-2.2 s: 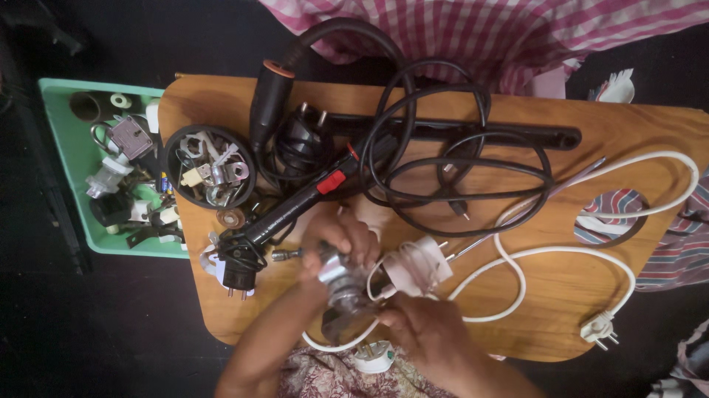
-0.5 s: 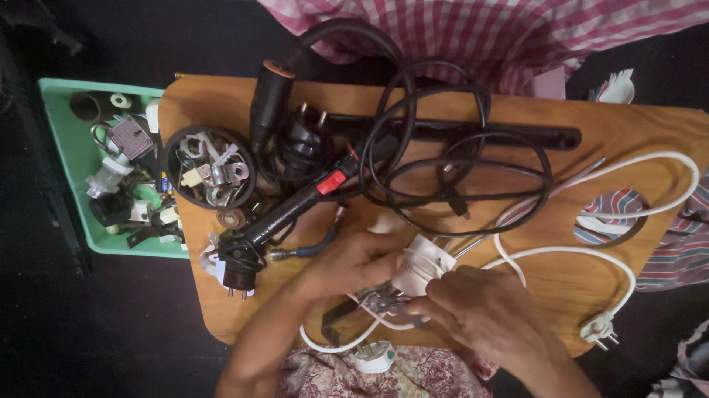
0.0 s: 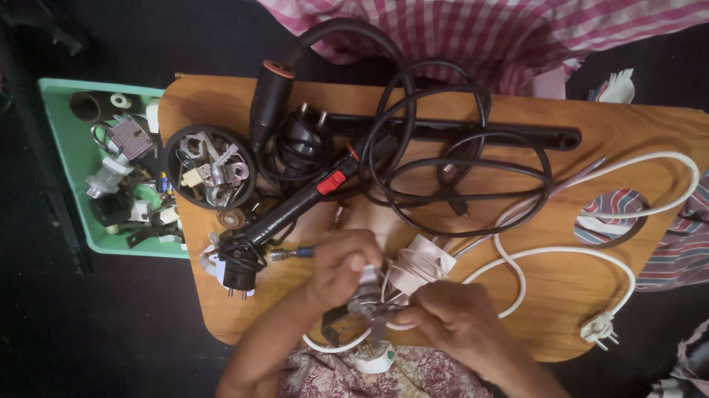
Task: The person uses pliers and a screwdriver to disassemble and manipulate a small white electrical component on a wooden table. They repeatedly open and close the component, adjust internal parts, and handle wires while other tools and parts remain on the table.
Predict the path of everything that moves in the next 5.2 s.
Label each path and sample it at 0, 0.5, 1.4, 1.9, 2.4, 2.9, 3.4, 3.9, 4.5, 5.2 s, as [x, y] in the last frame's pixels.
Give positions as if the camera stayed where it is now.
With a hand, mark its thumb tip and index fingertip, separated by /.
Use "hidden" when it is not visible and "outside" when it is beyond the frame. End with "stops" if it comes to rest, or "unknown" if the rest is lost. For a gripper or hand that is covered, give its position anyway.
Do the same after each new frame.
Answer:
silver metal shaft housing: [367, 292] [360, 278] [377, 287] [347, 271] [352, 278] [356, 236] [362, 259] [352, 267] [347, 278] [357, 308]
dark metal mixer blade: [383, 318] [366, 317] [396, 321] [394, 306] [387, 318] [402, 299] [393, 301] [376, 304] [380, 343] [378, 326]
left hand: [360, 258]/[377, 263] [339, 287]/[344, 257] [380, 335]/[406, 281] [356, 296]/[362, 276] [374, 312]/[378, 281] [349, 251]/[341, 220] [361, 274]/[343, 257] [334, 273]/[317, 252] [341, 260]/[357, 250] [386, 297]/[383, 297]
right hand: [401, 315]/[416, 315] [394, 312]/[390, 313] [421, 307]/[405, 319] [465, 365]/[396, 297] [374, 282]/[353, 284] [419, 393]/[408, 291] [389, 364]/[410, 284] [352, 367]/[396, 298] [401, 344]/[400, 337] [400, 350]/[407, 336]

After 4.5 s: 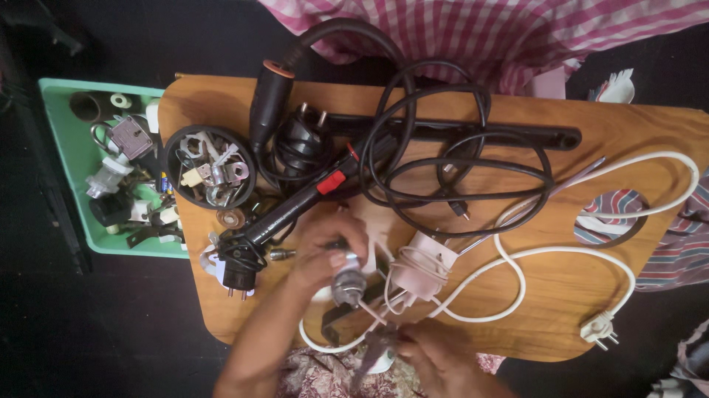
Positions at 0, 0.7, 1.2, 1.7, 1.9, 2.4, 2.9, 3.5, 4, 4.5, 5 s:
silver metal shaft housing: [347, 277] [356, 308] [359, 314] [363, 313] [361, 309] [371, 302] [372, 290] [375, 301] [377, 295] [356, 298] [384, 267]
dark metal mixer blade: [380, 343] [377, 325] [385, 337] [386, 325] [385, 320] [391, 317] [396, 310] [400, 320] [395, 316] [363, 328] [392, 312]
left hand: [340, 259]/[357, 250] [386, 296]/[383, 297] [391, 303]/[386, 303] [400, 300]/[392, 300] [396, 310]/[391, 295] [403, 285]/[403, 285] [373, 278]/[393, 273] [400, 269]/[397, 281] [385, 250]/[388, 267] [338, 297]/[347, 280] [373, 260]/[361, 263]
right hand: [401, 344]/[399, 337] [400, 350]/[406, 336] [429, 357]/[413, 342] [419, 351]/[410, 337] [413, 341]/[417, 325] [419, 330]/[410, 320] [407, 317]/[419, 312] [418, 329]/[427, 322] [413, 314]/[425, 316] [386, 323]/[386, 336] [417, 301]/[413, 307]

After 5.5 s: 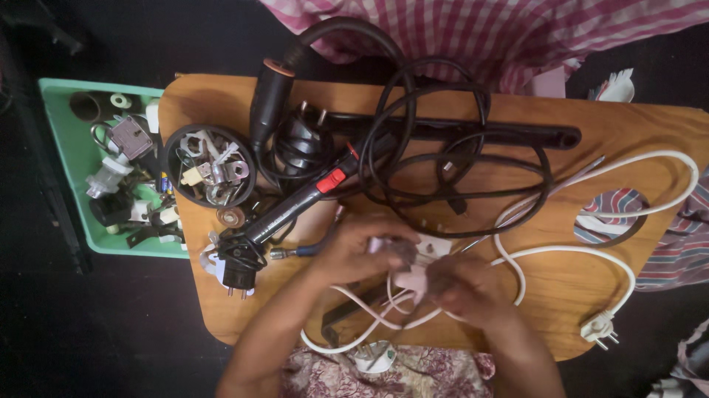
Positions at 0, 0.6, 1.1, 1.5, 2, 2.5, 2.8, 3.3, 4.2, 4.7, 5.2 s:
silver metal shaft housing: [391, 251] [380, 269] [364, 288] [371, 254] [358, 277] [361, 261] [354, 257] [341, 255] [365, 250] [382, 249] [367, 236]
dark metal mixer blade: [423, 292] [424, 241] [395, 254] [421, 208] [375, 277] [380, 266] [372, 257] [358, 266] [452, 235] [417, 257] [417, 275]
left hand: [402, 262]/[415, 235] [391, 299]/[405, 279] [369, 331]/[393, 302] [358, 281]/[391, 241] [371, 295]/[393, 277] [371, 270]/[389, 229] [358, 264]/[377, 231] [341, 270]/[358, 233] [348, 264]/[373, 222] [381, 271]/[381, 234] [362, 258]/[358, 221]
right hand: [454, 288]/[439, 290] [456, 236]/[437, 216] [424, 275]/[445, 243] [453, 220]/[451, 200] [424, 273]/[416, 265] [433, 256]/[420, 246] [419, 264]/[413, 237] [396, 278]/[395, 243] [441, 233]/[430, 214] [427, 250]/[431, 221] [432, 271]/[435, 246]

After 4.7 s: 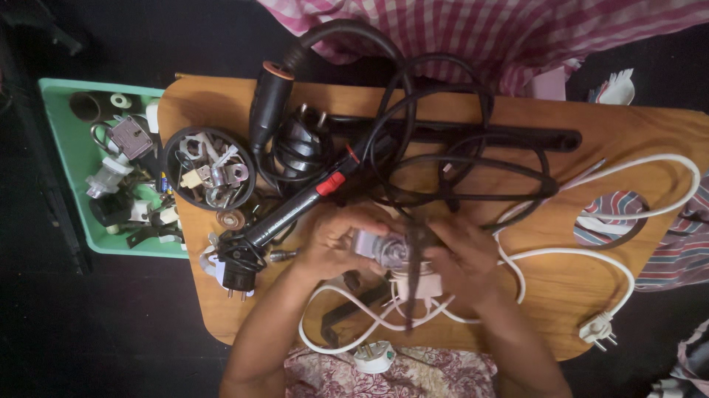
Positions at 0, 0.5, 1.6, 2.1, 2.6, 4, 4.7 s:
silver metal shaft housing: [382, 249] [366, 235] [378, 246] [371, 254] [367, 241] [383, 239] [379, 233]
dark metal mixer blade: [417, 256] [417, 274] [417, 282] [400, 280] [403, 272] [407, 255] [408, 265]
left hand: [381, 271]/[381, 233] [361, 258]/[358, 220] [381, 269]/[385, 234] [360, 245]/[377, 228] [362, 270]/[363, 214] [392, 251]/[391, 219] [383, 284]/[386, 215]
right hand: [427, 249]/[431, 220] [432, 271]/[435, 245] [432, 283]/[425, 256] [407, 270]/[401, 251] [410, 263]/[405, 242] [413, 258]/[412, 240] [413, 271]/[412, 244]

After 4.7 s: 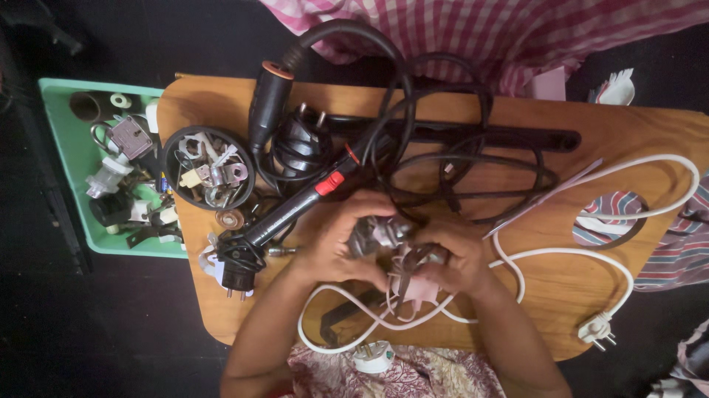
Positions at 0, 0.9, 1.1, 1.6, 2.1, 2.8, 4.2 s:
silver metal shaft housing: [380, 233] [389, 241] [374, 238] [377, 241] [373, 239] [355, 267] [378, 260]
dark metal mixer blade: [409, 265] [406, 265] [405, 263] [406, 261] [402, 262] [388, 282] [402, 288]
left hand: [384, 284]/[388, 216] [382, 251]/[396, 218] [375, 252]/[382, 219] [377, 248]/[387, 219] [357, 235]/[373, 215] [362, 232]/[370, 240] [384, 292]/[399, 263]
right hand: [414, 272]/[413, 245] [411, 269]/[412, 240] [412, 267]/[412, 240] [411, 268]/[412, 247] [415, 250]/[412, 239] [395, 296]/[410, 269] [412, 292]/[416, 278]

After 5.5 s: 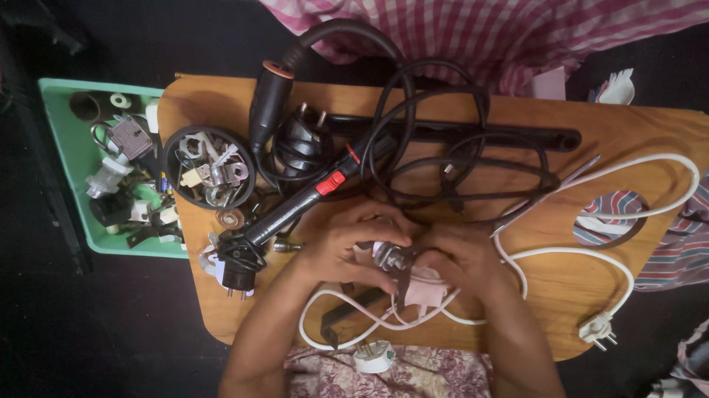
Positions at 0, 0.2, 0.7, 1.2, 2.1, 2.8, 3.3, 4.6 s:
silver metal shaft housing: [387, 255] [385, 254] [383, 245] [382, 242] [384, 290] [398, 315] [417, 299] [384, 233]
dark metal mixer blade: [404, 276] [404, 276] [402, 274] [400, 272] [399, 327] [408, 350] [419, 346] [360, 382]
left hand: [391, 289]/[403, 242] [395, 285]/[405, 240] [392, 285]/[402, 240] [391, 272]/[399, 232] [375, 329]/[399, 293] [389, 350]/[418, 320] [412, 321]/[436, 309] [392, 243]/[386, 223]
right hand: [419, 259]/[419, 248] [417, 257]/[419, 246] [412, 258]/[419, 246] [414, 254]/[423, 244] [424, 321]/[427, 312] [430, 338]/[432, 332] [446, 333]/[430, 347] [372, 392]/[373, 374]

